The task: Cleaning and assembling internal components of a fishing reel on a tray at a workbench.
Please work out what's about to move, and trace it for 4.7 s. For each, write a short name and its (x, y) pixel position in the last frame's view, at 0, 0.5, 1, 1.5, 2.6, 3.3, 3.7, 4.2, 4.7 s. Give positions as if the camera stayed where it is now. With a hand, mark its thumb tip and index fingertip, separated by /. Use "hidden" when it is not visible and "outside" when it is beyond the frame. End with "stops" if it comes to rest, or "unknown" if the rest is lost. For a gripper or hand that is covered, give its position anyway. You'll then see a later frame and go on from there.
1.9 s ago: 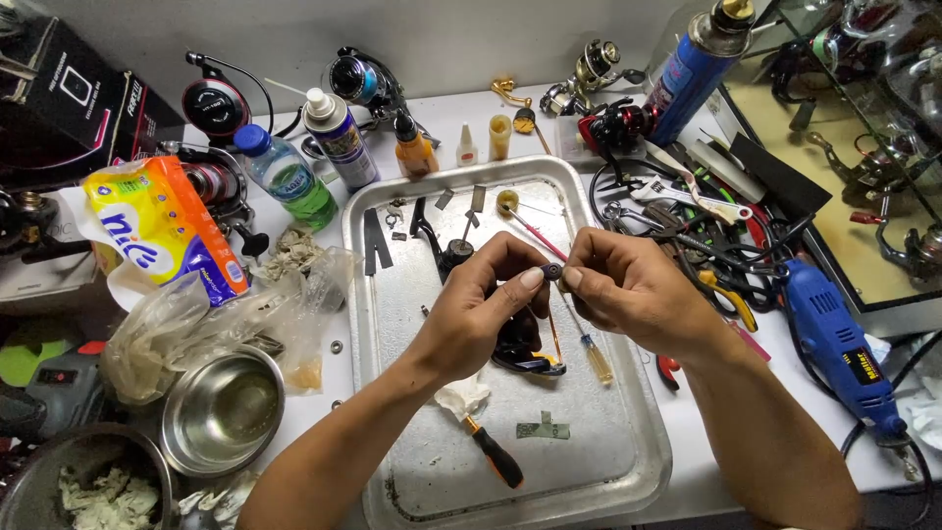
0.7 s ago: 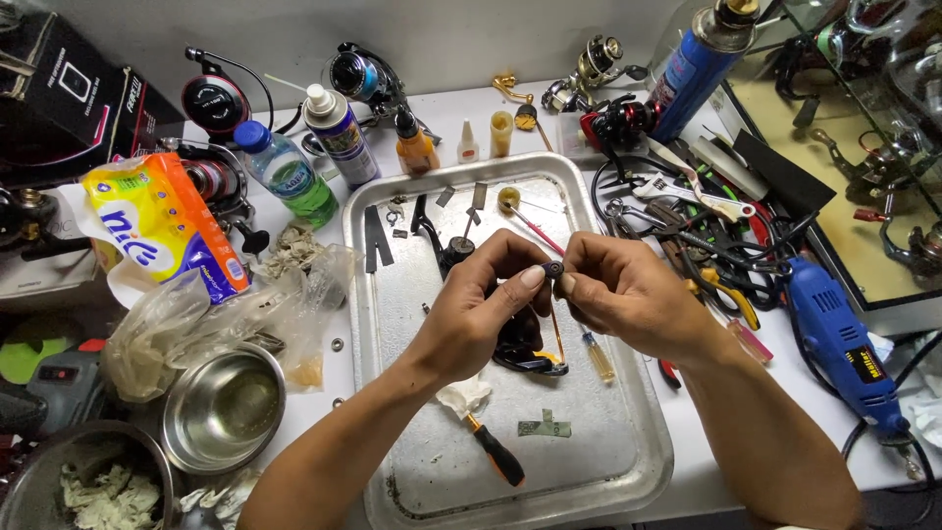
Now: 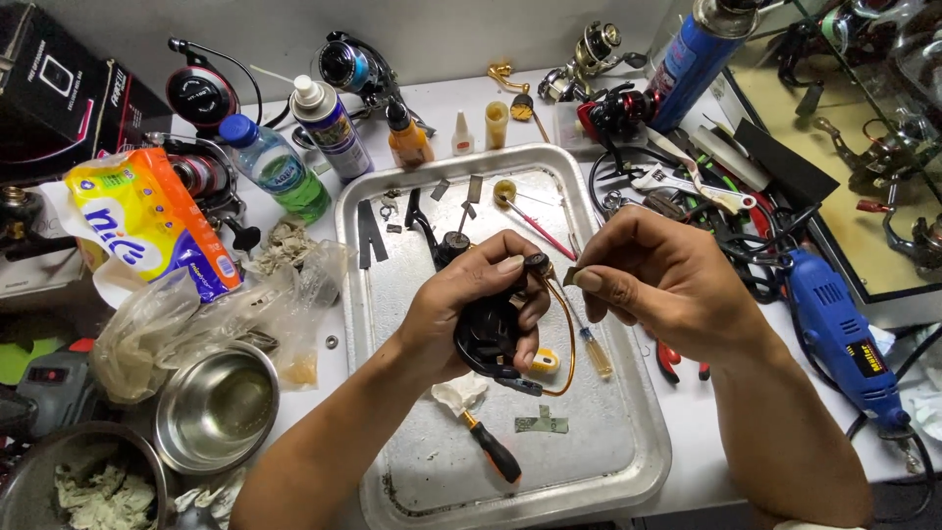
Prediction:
black reel rotor with gold bail wire: (492, 330) (503, 343) (501, 342) (511, 357) (537, 339) (519, 288) (504, 302) (448, 328) (394, 364)
small olive sandpaper piece: (571, 275) (569, 278) (595, 263) (567, 309) (559, 280) hidden hidden hidden hidden
crumpled white tissue: (459, 390) (459, 390) (459, 390) (459, 390) (459, 390) (459, 390) (459, 390) (438, 399) (487, 337)
left hand: (516, 261)/(549, 264) (532, 283)/(546, 279) (530, 283)/(545, 279) (545, 299)/(558, 296) (542, 293)/(557, 264) (504, 261)/(524, 227) (502, 259)/(522, 228) (452, 260)/(467, 227) (402, 312)/(425, 297)
right hand: (584, 284)/(579, 271) (580, 285)/(591, 252) (617, 275)/(618, 246) (569, 325)/(574, 278) (557, 283)/(570, 268) (575, 307)/(569, 301) (589, 242)/(603, 268) (454, 398)/(430, 356) (501, 331)/(503, 331)

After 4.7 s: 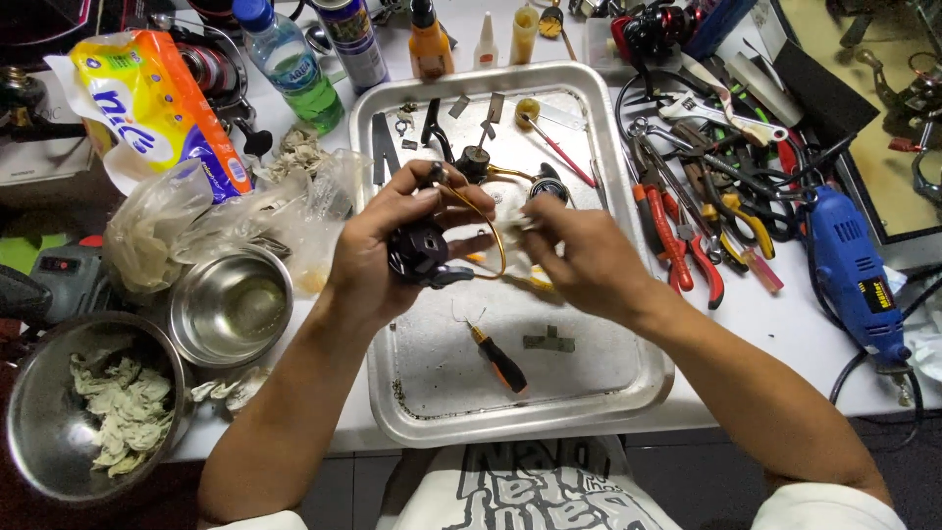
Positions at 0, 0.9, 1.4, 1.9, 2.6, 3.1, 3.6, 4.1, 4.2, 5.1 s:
black reel rotor with gold bail wire: (419, 247) (508, 297) (510, 298) (419, 238) (420, 236) (418, 226) (419, 229) (408, 223) (404, 237) (404, 237)
crumpled white tissue: (514, 228) (510, 232) (517, 233) (575, 187) (573, 254) (549, 250) (545, 254) (545, 253) (540, 258) (534, 278)
left hand: (430, 194)/(454, 181) (495, 275)/(523, 243) (504, 276)/(522, 259) (421, 207)/(419, 188) (415, 208)/(388, 190) (425, 195)/(394, 174) (434, 210)/(404, 169) (419, 195)/(394, 159) (438, 199)/(416, 166) (514, 259)/(514, 249)
right hand: (522, 237)/(523, 239) (527, 262)/(525, 243) (530, 260)/(533, 251) (590, 207)/(587, 191) (578, 238)/(583, 230) (566, 253)/(561, 242) (564, 242)/(559, 235) (555, 244)/(555, 241) (561, 246)/(556, 239) (538, 266)/(539, 241)

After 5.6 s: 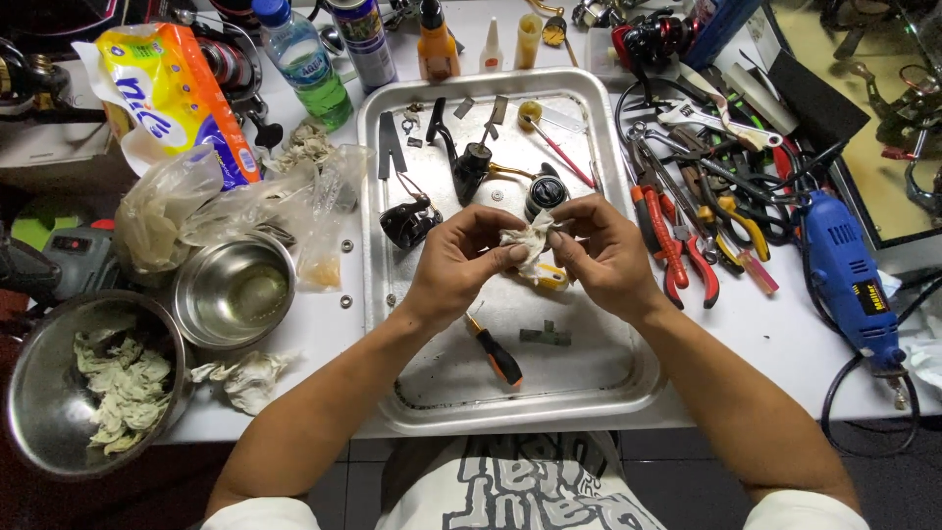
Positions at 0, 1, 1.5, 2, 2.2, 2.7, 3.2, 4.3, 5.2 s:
black reel rotor with gold bail wire: (408, 222) (408, 222) (408, 222) (408, 222) (408, 222) (406, 228) (413, 206) (487, 291) (513, 319)
crumpled white tissue: (530, 241) (522, 258) (524, 235) (528, 253) (549, 244) (570, 221) (590, 204) (589, 205) (539, 273)
left hand: (526, 249)/(523, 223) (523, 249)/(520, 236) (537, 260)/(519, 219) (527, 255)/(532, 247) (527, 257)/(542, 233) (395, 264)/(394, 200) (431, 254)/(420, 192) (468, 315)/(511, 265) (514, 345)/(538, 285)
right hand: (556, 236)/(554, 216) (531, 261)/(526, 233) (541, 246)/(540, 214) (526, 257)/(520, 227) (536, 248)/(533, 222) (565, 216)/(559, 207) (584, 204)/(587, 188) (578, 216)/(584, 195) (542, 277)/(525, 258)

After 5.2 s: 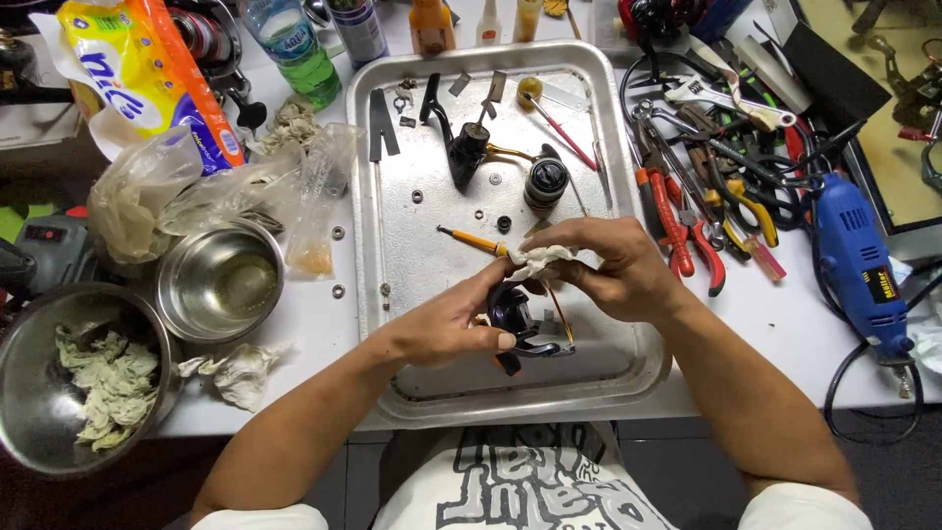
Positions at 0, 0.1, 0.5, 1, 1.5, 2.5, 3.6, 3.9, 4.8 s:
black reel rotor with gold bail wire: (512, 311) (510, 310) (500, 307) (504, 306) (505, 297) (504, 301) (406, 247) (373, 241) (425, 274)
crumpled white tissue: (539, 261) (541, 262) (565, 227) (562, 245) (556, 259) (559, 258) (561, 318) stops
left hand: (513, 338)/(539, 274) (511, 339)/(541, 274) (504, 339)/(536, 269) (510, 344)/(540, 274) (517, 329)/(540, 260) (496, 319)/(523, 253) (393, 198)/(429, 182) (361, 188)/(405, 176) (427, 218)/(452, 214)
right hand: (542, 266)/(525, 245) (546, 267)/(527, 249) (573, 240)/(559, 224) (563, 257)/(537, 239) (545, 262)/(530, 243) (550, 263)/(548, 241) (521, 251)/(525, 239) (502, 258)/(508, 240) (596, 228)/(609, 230)

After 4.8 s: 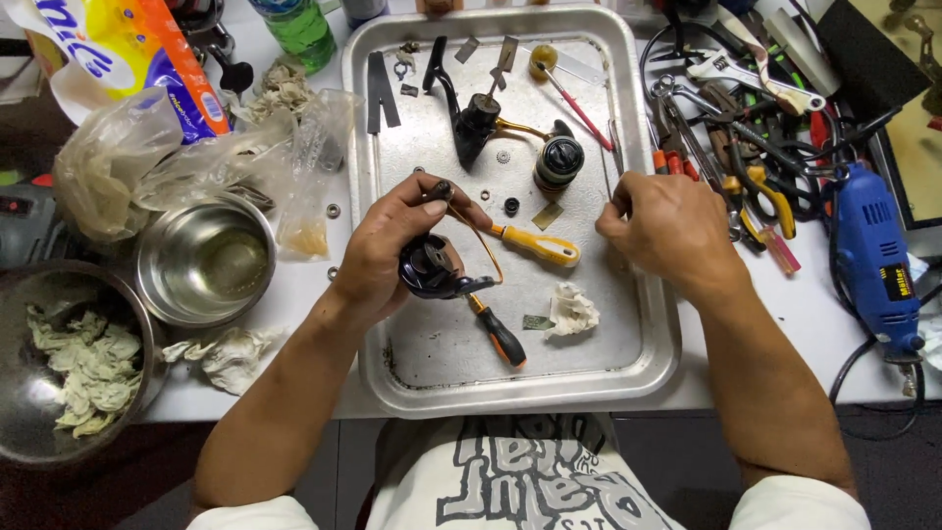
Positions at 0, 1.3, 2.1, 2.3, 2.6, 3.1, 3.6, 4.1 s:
black reel rotor with gold bail wire: (431, 265) (447, 278) (451, 306) (448, 302) (450, 302) (442, 258) (450, 266) (415, 248)
thin metal needle file: hidden hidden (903, 256) (666, 256) (490, 204) (493, 181) (492, 203) (543, 203)
left hand: (436, 205)/(461, 201) (468, 223)/(481, 223) (475, 256)/(478, 241) (473, 253)/(472, 242) (469, 250)/(472, 227) (417, 213)/(478, 192) (478, 235)/(492, 183) (453, 208)/(478, 193)
right hand: (610, 217)/(622, 220) (778, 240)/(790, 240) (906, 297)/(910, 247) (738, 274)/(692, 255) (486, 244)/(472, 210) (493, 222)/(483, 207) (486, 223)/(482, 208) (565, 240)/(540, 190)

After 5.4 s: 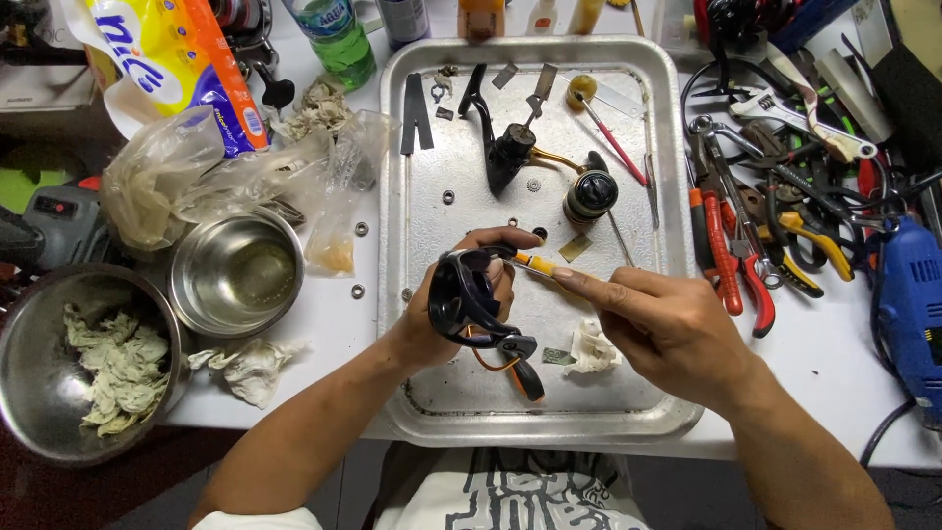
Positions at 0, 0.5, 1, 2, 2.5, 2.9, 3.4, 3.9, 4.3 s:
black reel rotor with gold bail wire: (465, 294) (438, 293) (447, 303) (459, 320) (455, 315) (491, 348) (464, 326) (451, 318) (446, 290)
thin metal needle file: (556, 281) (552, 284) (548, 288) (553, 303) (589, 295) (545, 329) (621, 292) (618, 288) (612, 276)
left hand: (496, 265)/(535, 236) (481, 259)/(515, 232) (497, 277)/(528, 249) (509, 290)/(527, 280) (512, 291)/(531, 269) (532, 330)/(556, 287) (522, 293)/(537, 280) (515, 307)/(531, 289) (498, 270)/(512, 251)
right hand: (602, 299)/(556, 277) (588, 300)/(548, 274) (597, 311)/(547, 285) (600, 339)/(562, 296) (591, 329)/(589, 281) (571, 351)/(536, 306) (613, 310)/(599, 272) (613, 309)/(628, 307) (612, 295)/(622, 289)

